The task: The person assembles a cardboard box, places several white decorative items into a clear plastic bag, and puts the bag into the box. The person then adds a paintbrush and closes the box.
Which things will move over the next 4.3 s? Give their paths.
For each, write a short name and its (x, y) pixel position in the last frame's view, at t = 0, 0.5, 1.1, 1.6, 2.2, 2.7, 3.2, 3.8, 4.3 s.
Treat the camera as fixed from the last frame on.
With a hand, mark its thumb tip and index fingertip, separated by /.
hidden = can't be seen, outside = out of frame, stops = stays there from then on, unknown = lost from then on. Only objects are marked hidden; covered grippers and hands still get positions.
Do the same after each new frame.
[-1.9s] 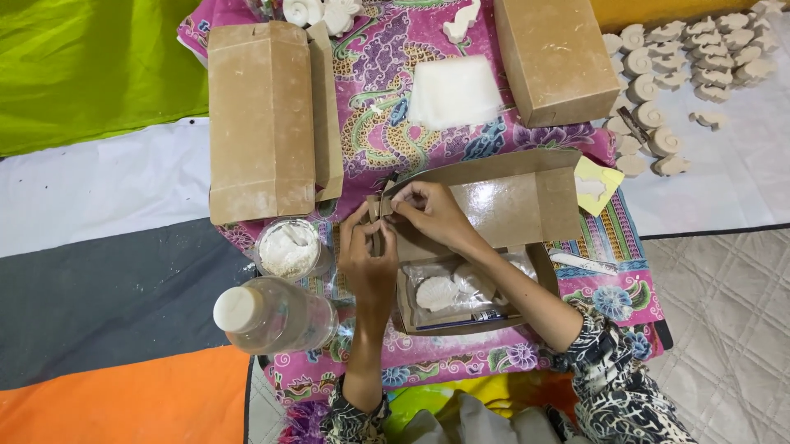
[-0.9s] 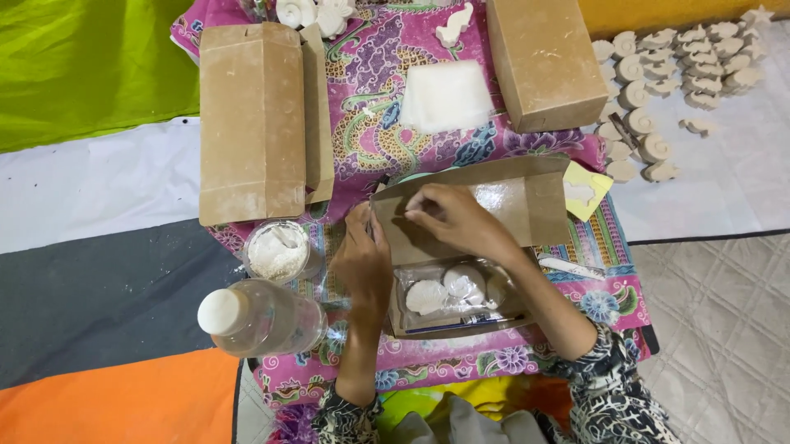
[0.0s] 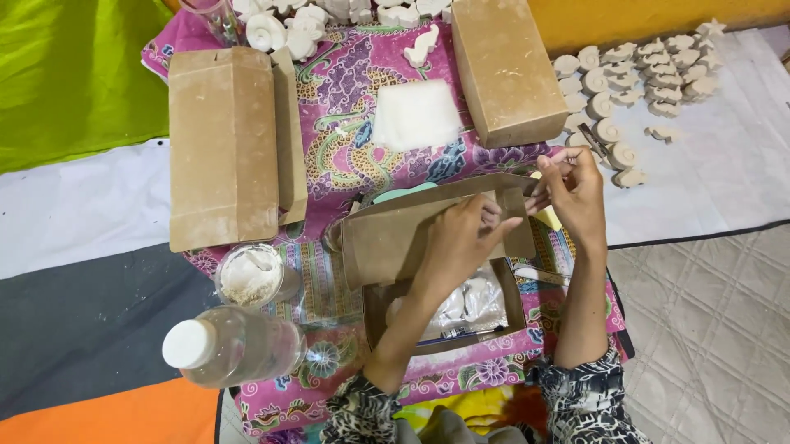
left hand: (512, 225)/(493, 218) (517, 222)/(497, 207) (517, 220)/(493, 197) (528, 221)/(506, 186) (526, 223)/(506, 190) (529, 219)/(500, 188) (523, 220)/(498, 194) (520, 218)/(510, 205) (517, 218)/(516, 204)
right hand: (545, 159)/(549, 155) (531, 184)/(531, 169) (527, 188)/(525, 176) (525, 160)/(522, 155) (521, 166)/(524, 161) (519, 175)/(523, 167) (516, 176)/(521, 169) (514, 167)/(518, 163) (512, 163)/(514, 160)

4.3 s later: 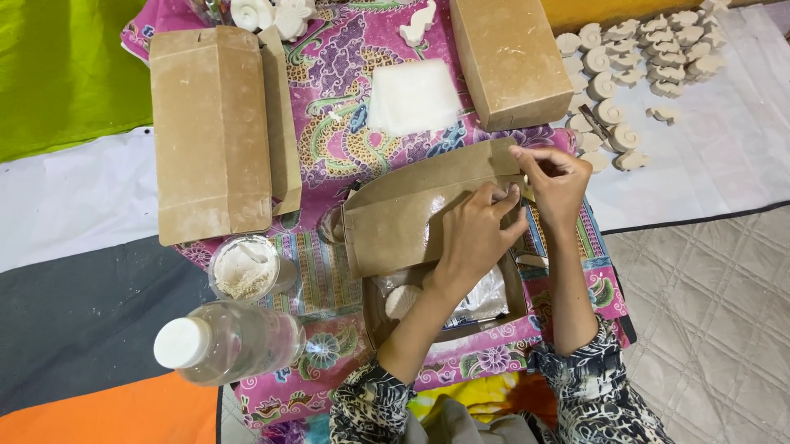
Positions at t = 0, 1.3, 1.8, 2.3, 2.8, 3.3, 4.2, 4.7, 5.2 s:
left hand: (520, 211)/(519, 196) (502, 206)/(504, 192) (506, 209)/(505, 191) (501, 208)/(502, 187) (505, 202)/(507, 188) (504, 201)/(504, 195) (506, 200)/(507, 195) (514, 199)/(500, 178) (516, 202)/(499, 178)
right hand: (514, 154)/(517, 150) (525, 187)/(534, 171) (516, 191)/(522, 182) (512, 190)/(510, 193) (507, 194)/(513, 198) (504, 194)/(512, 197) (517, 189)/(516, 190) stops

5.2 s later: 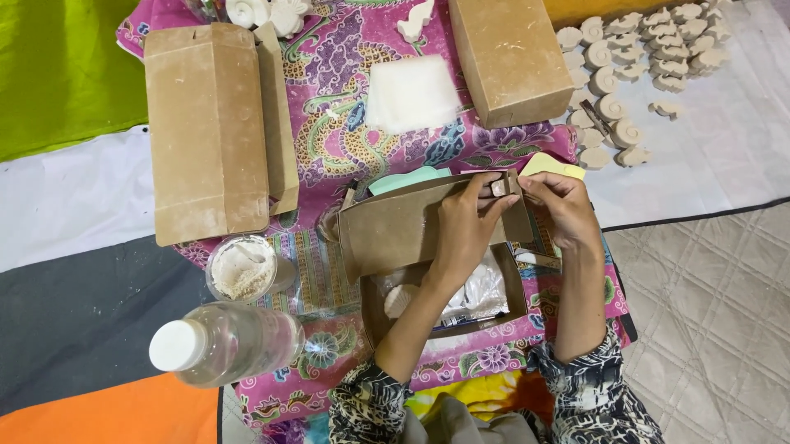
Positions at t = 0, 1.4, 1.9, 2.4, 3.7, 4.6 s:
brown cardboard box with hinged lid: (437, 258) (431, 261) (438, 283) (444, 306) (435, 302) (443, 290)
left hand: (514, 199)/(497, 175) (338, 231)/(333, 239) (340, 287)/(333, 255) (354, 344)/(360, 322) (384, 349)/(369, 311) (380, 339)/(346, 303)
right hand: (521, 185)/(519, 190) (503, 186)/(500, 174) (528, 253)/(524, 209) (535, 316)/(528, 286) (491, 318)/(502, 279) (503, 310)/(518, 267)

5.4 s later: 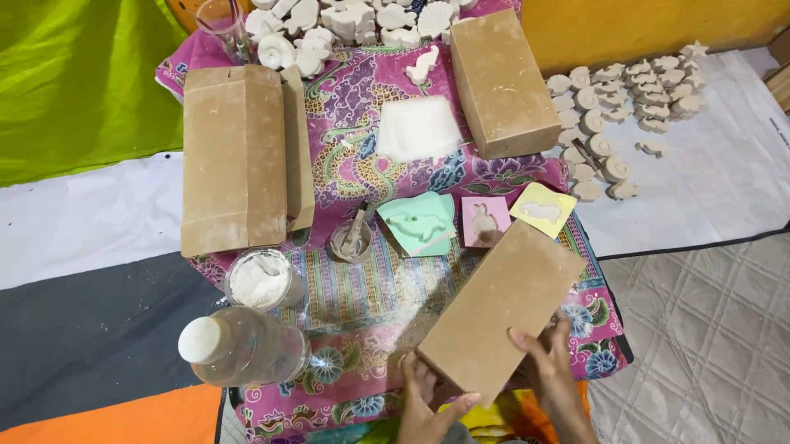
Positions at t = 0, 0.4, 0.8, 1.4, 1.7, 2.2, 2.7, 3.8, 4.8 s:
brown cardboard box with hinged lid: (500, 313) (559, 200) (518, 59) (509, 62) (507, 65) (512, 66) (512, 87) stops
yellow silicone mold: (543, 210) (543, 210) (543, 210) (543, 210) (543, 210) (543, 210) (543, 210) (540, 209) (422, 288)
left hand: (474, 400)/(420, 343) (380, 333)/(368, 318) (381, 334)/(379, 321) (381, 332)/(377, 317) (381, 330)/(378, 316) (383, 329)/(381, 315) (404, 323)/(400, 324) (414, 271)/(407, 275) (408, 285)/(402, 304)
right hand: (515, 336)/(542, 304) (597, 201)/(589, 187) (543, 31)/(539, 35) (541, 33)/(533, 42) (536, 35)/(534, 55) (540, 41)/(540, 42) (581, 99)/(593, 82) (561, 201)/(567, 202) (427, 274)/(427, 267)

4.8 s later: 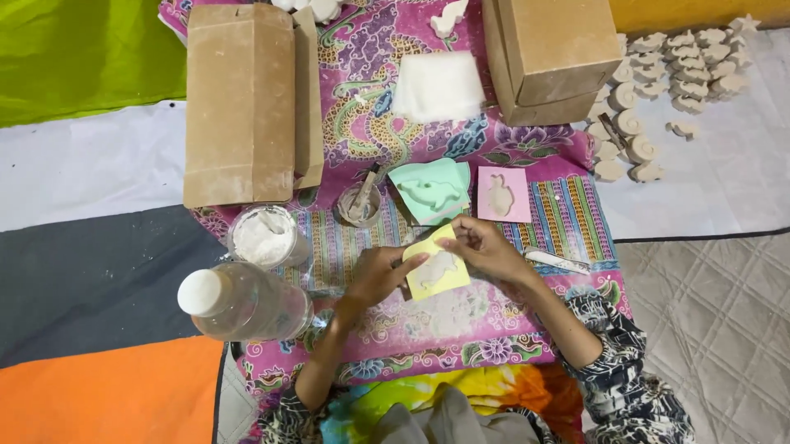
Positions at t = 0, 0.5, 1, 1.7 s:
left hand: (421, 259)/(413, 278) (425, 277)/(417, 256) (422, 277)/(415, 256) (423, 279)/(415, 250)
right hand: (442, 249)/(442, 241) (442, 260)/(435, 249) (438, 264)/(432, 259) (432, 269)/(431, 261)

